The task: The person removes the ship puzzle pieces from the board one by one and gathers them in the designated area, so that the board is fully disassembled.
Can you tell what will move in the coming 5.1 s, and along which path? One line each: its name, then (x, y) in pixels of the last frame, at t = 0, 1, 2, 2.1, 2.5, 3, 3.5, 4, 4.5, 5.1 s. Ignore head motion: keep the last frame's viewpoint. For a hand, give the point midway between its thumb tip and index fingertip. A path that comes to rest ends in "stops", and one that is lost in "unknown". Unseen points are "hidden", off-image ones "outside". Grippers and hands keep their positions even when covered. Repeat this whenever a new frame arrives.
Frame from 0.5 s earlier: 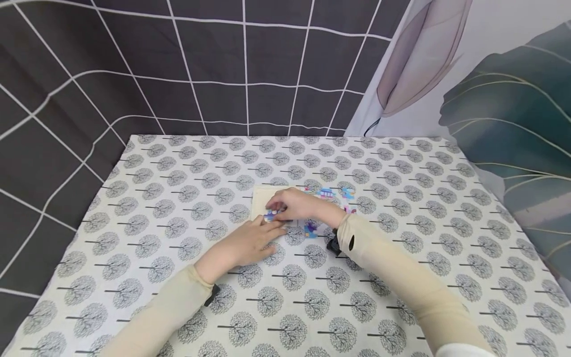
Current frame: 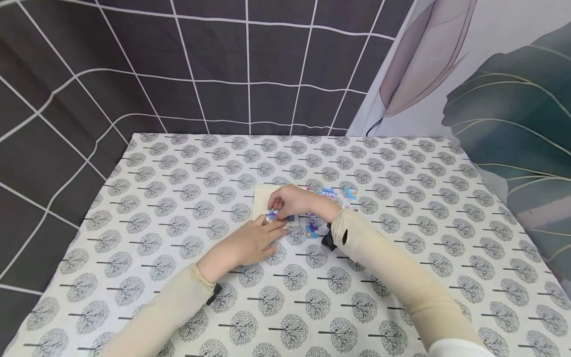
blue puzzle piece: (271, 215) (286, 211) (318, 216) (319, 216) (332, 217) (337, 223) (337, 229) stops
right hand: (276, 217) (285, 214) (315, 221) (318, 222) (331, 221) (337, 226) (336, 232) (336, 235) (336, 226) (326, 212)

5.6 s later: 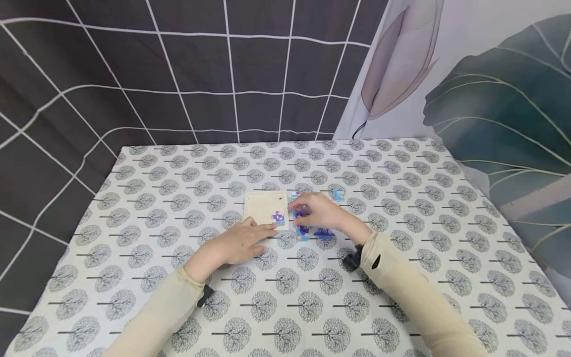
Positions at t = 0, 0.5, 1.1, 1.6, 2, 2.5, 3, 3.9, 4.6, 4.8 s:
purple and white puzzle piece: (278, 218) (278, 218) (278, 217) (277, 218) (278, 217) (278, 216) (279, 215) (295, 216) (324, 220) (332, 223)
left hand: (277, 241) (277, 241) (276, 241) (270, 235) stops
right hand: (293, 216) (284, 217) (278, 219) (278, 220) (279, 221) (281, 221) (281, 221) (295, 220) (325, 226) (334, 228)

